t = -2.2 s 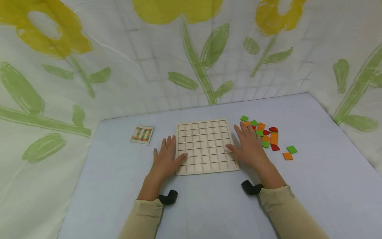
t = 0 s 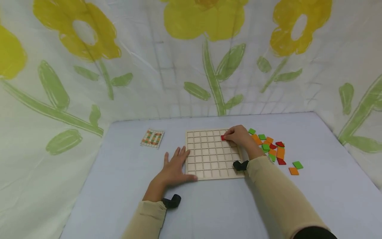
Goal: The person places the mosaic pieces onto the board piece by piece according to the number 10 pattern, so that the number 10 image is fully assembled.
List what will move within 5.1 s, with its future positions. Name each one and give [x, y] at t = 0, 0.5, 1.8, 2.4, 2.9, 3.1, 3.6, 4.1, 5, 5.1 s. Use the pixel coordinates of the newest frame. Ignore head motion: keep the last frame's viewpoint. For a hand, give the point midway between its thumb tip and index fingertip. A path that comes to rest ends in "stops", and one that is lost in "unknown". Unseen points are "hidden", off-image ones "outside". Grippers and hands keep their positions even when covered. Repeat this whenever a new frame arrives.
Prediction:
green square tile: [252, 131] hidden [225, 144] stops
orange square tile: [255, 137] [255, 137] [255, 137] [255, 137] [255, 137] [254, 138] [234, 134] [218, 138] stops
left hand: [191, 163] [185, 156] stops
right hand: [222, 137] [244, 128] [223, 143] [222, 145] [253, 137] [252, 139] [231, 134] [215, 136] [212, 138] [212, 138]

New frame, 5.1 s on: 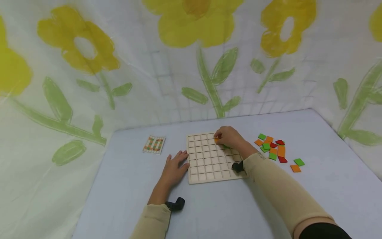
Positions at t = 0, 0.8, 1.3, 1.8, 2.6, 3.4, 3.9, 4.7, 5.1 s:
orange square tile: [258, 142] [258, 142] [259, 143] [251, 145] [228, 151] stops
green square tile: [262, 137] [262, 137] [262, 137] [262, 137] [262, 137] [262, 137] [259, 139] [231, 157] [229, 158]
right hand: [212, 141] [259, 140] [258, 144] [250, 145] [224, 151] [236, 145] [257, 141] [229, 156] [227, 158]

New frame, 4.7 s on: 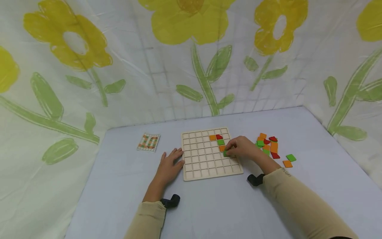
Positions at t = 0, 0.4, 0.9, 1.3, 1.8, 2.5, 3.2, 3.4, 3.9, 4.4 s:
red quarter-circle tile: [267, 141] [267, 141] [267, 141] [267, 141] [267, 141] [267, 141] [246, 152] [230, 161] [226, 162] [226, 161]
right hand: [223, 153] [221, 155] [243, 142] [257, 139] [254, 146] [268, 140] [246, 153] [230, 159] [225, 161] [246, 146]

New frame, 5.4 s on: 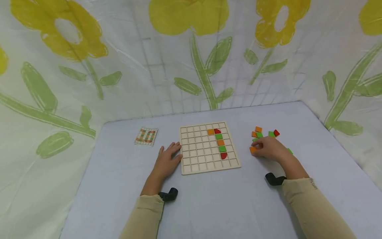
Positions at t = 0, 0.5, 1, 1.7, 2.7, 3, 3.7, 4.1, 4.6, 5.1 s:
orange square tile: [253, 150] [230, 152] [217, 157] stops
red quarter-circle tile: [276, 133] [276, 133] [276, 133] [276, 133] [276, 133] [268, 134] [250, 137] [225, 143] [210, 152] [209, 158]
green square tile: [260, 135] [260, 135] [260, 135] [258, 135] [253, 141] stops
orange square tile: [254, 134] [254, 134] [254, 134] [254, 135] [246, 137] stops
green square tile: [272, 134] [272, 134] [272, 134] hidden hidden [271, 134] [266, 136] stops
right hand: [250, 151] [227, 154] [214, 158] [250, 136] [249, 140] [264, 133] [245, 138] [219, 144] [206, 149] [205, 155]

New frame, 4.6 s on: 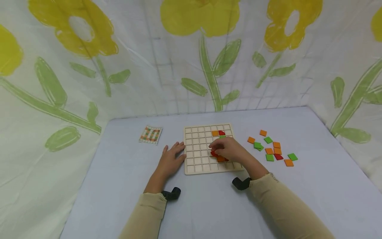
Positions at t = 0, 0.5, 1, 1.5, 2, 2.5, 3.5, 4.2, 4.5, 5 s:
green square tile: [257, 145] [257, 145] [257, 145] [257, 145] [257, 143] [258, 142] [213, 150] stops
right hand: [210, 150] [208, 156] [209, 160] [216, 154] [249, 138] [255, 144] [211, 148] [208, 152] [208, 153] [233, 139]

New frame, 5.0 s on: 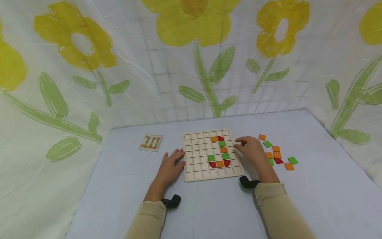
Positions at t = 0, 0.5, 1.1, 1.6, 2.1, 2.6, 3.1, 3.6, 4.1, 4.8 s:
orange square tile: [250, 145] [250, 145] [250, 145] [229, 147] [210, 151] stops
green square tile: [267, 144] [267, 144] hidden hidden hidden hidden hidden [265, 145] [263, 145] [247, 142]
right hand: [233, 144] [261, 141] [249, 146] [227, 147] [207, 151] [214, 149] [252, 141] [262, 145] [261, 145] [244, 143]

